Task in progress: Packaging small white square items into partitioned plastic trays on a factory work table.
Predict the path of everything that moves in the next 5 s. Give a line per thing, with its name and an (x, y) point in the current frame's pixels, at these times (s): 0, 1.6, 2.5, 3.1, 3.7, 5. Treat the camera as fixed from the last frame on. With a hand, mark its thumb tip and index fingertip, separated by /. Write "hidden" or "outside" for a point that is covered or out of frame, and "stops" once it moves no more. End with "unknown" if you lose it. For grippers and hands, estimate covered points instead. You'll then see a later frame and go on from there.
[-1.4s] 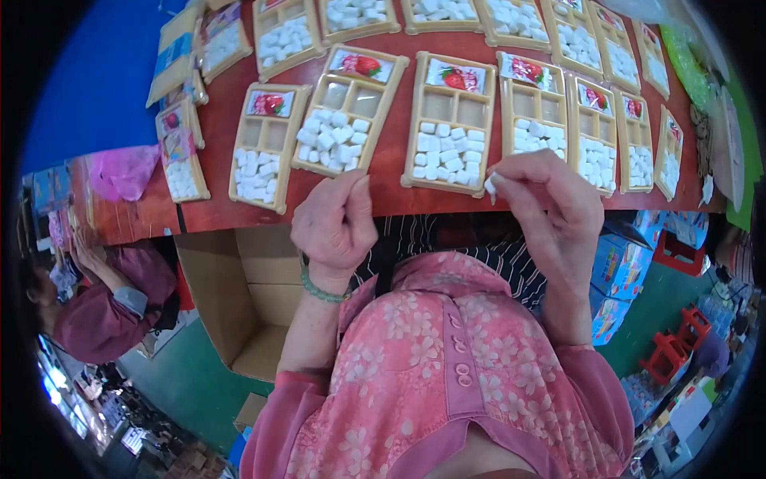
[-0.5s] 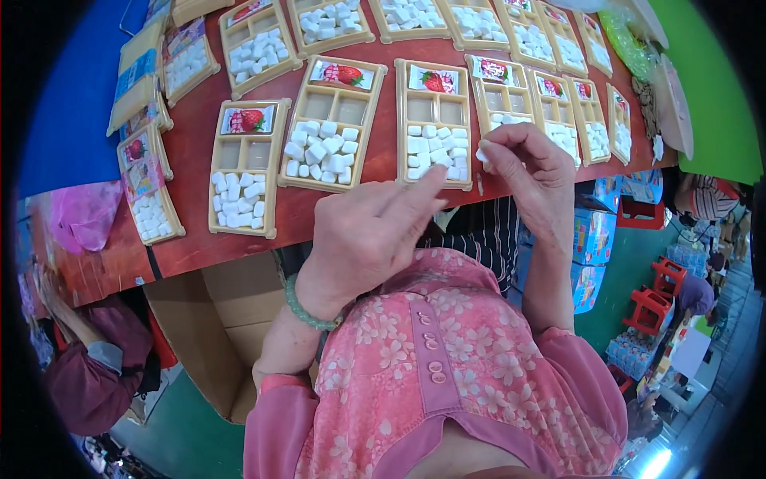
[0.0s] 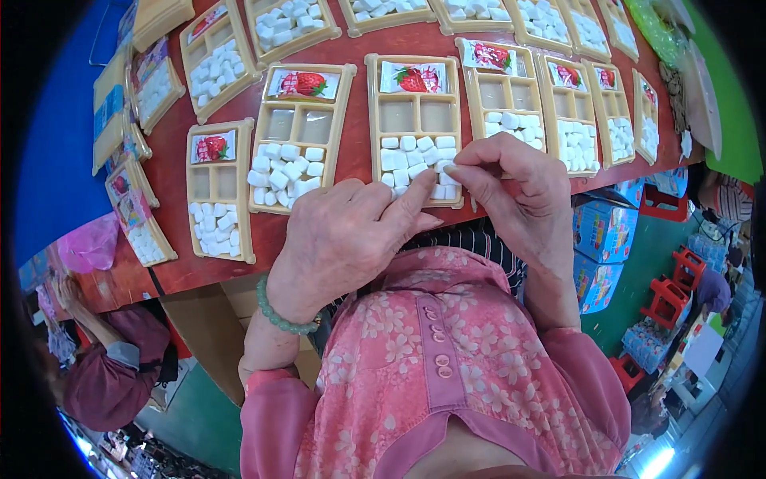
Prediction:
left hand: (421, 222)/(439, 173) (422, 217)/(430, 181) (419, 217)/(429, 179) (412, 214)/(429, 179) (405, 216)/(414, 178) (405, 227)/(403, 183)
right hand: (458, 169)/(461, 164) (458, 176)/(456, 165) (456, 180)/(450, 170) (459, 181)/(449, 168) (443, 172)/(430, 154) (448, 154)/(435, 135)

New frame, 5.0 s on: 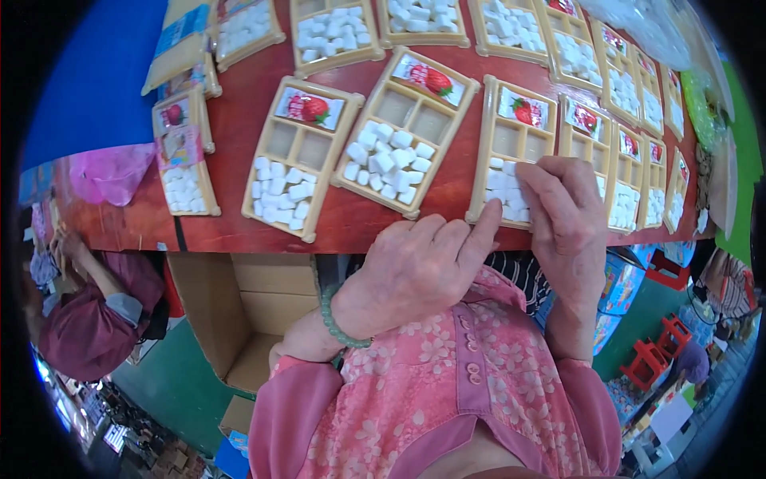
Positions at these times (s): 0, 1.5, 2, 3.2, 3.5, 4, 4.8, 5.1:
beige partitioned plastic tray: (403, 132) (430, 128) (426, 128) (427, 129) (425, 129) (425, 130) (437, 130) (437, 129)
left hand: (473, 242)/(488, 202) (405, 189)/(392, 152) (395, 181)/(388, 164) (396, 181)/(391, 170) (384, 181)/(378, 155) (388, 184)/(382, 158) (398, 182)/(388, 176) (400, 182)/(390, 176)
right hand: (529, 186)/(526, 168) (454, 179)/(444, 156) (446, 173)/(445, 156) (443, 185)/(423, 165) (450, 186)/(433, 164) (443, 190)/(427, 168) (422, 175)/(411, 162) (440, 169)/(424, 155)

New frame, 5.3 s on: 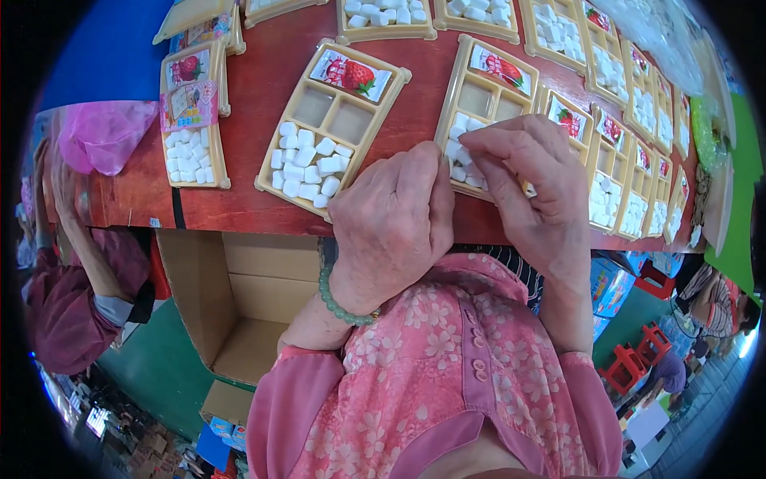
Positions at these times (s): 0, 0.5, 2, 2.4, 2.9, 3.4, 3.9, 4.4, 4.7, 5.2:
left hand: (436, 167)/(434, 154) (434, 167)/(436, 147) (433, 171)/(445, 126) (442, 175)/(453, 127) (454, 176)/(459, 125) (458, 176)/(454, 124) (456, 178)/(452, 127) (461, 189)/(477, 140) (470, 194)/(498, 153) (466, 192)/(480, 148)
right hand: (483, 160)/(474, 143) (474, 173)/(474, 161) (486, 212)/(491, 172) unknown

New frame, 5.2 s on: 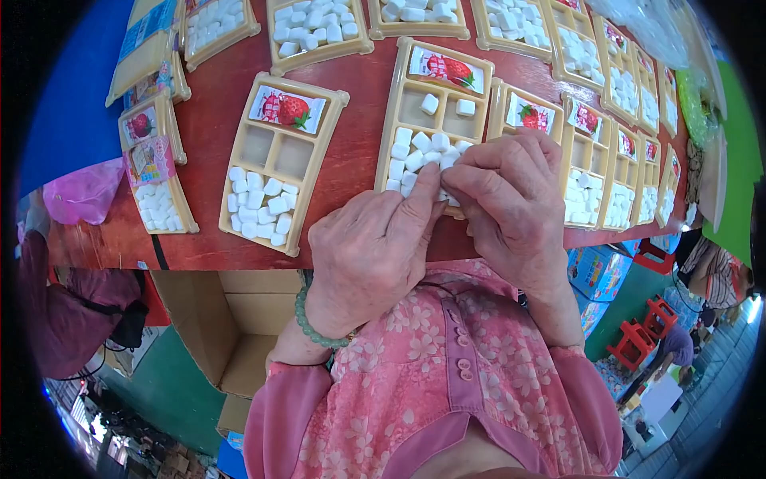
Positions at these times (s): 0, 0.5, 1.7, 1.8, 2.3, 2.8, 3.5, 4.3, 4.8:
small white square candy: (430, 104) (430, 104) (430, 104) (430, 104) (430, 104) (430, 104) (430, 104) (430, 104) (414, 194)
left hand: (427, 207)/(434, 161) (430, 206)/(434, 159) (414, 204)/(427, 150) (416, 204)/(427, 151) (417, 188)/(405, 134) (421, 191)/(405, 136) (419, 191)/(406, 136) (411, 207)/(402, 168) (440, 236)/(451, 212)
right hand: (457, 186)/(456, 177) (460, 191)/(459, 172) (430, 214)/(437, 133) (432, 216)/(439, 133) (427, 248)/(444, 129) unknown

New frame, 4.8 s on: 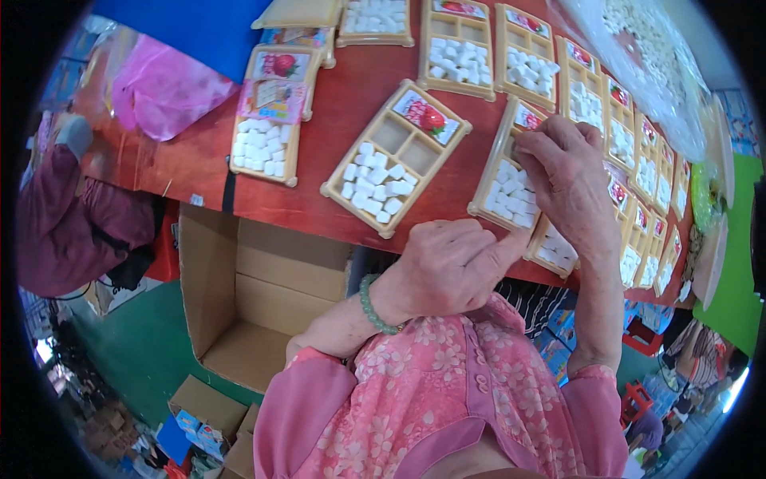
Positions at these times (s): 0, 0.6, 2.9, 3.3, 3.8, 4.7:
beige partitioned plastic tray: (397, 156) (397, 156) (410, 153) stops
small white square candy: (494, 215) (453, 284) hidden hidden hidden hidden
left hand: (504, 252)/(525, 231) (447, 220)/(493, 241) (375, 219)/(357, 185) (375, 220)/(355, 177) (365, 239)/(381, 181) (373, 242)/(381, 181)
right hand: (531, 157)/(524, 141) (467, 292)/(466, 268) (439, 206)/(432, 196) (441, 212)/(429, 198) (405, 280)/(401, 185) (390, 279)/(395, 165)

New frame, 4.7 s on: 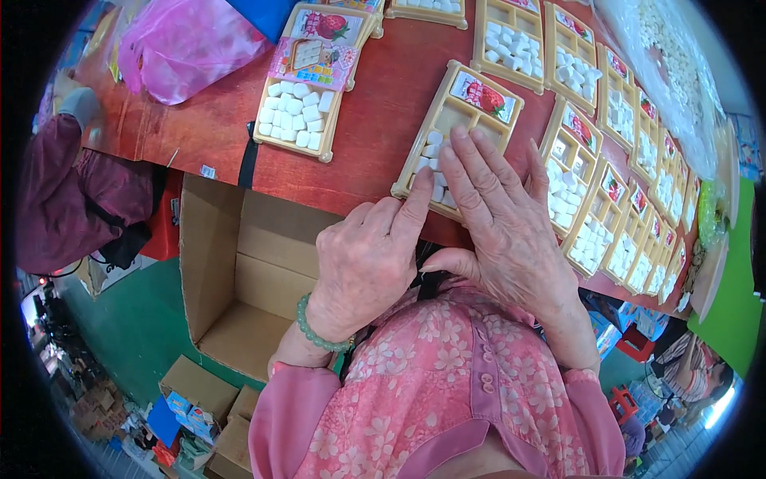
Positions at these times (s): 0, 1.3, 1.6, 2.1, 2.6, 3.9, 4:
left hand: (406, 230)/(425, 166) (410, 210)/(418, 165) (410, 213)/(426, 173) (412, 214)/(427, 171) (450, 291)/(454, 197) (417, 233)/(438, 193) (417, 233)/(438, 193)
right hand: (425, 271)/(443, 150) (447, 272)/(465, 187) (441, 272)/(448, 196) (458, 262)/(479, 186) (451, 305)/(442, 277) (481, 219)/(468, 201) (481, 220)/(466, 200)

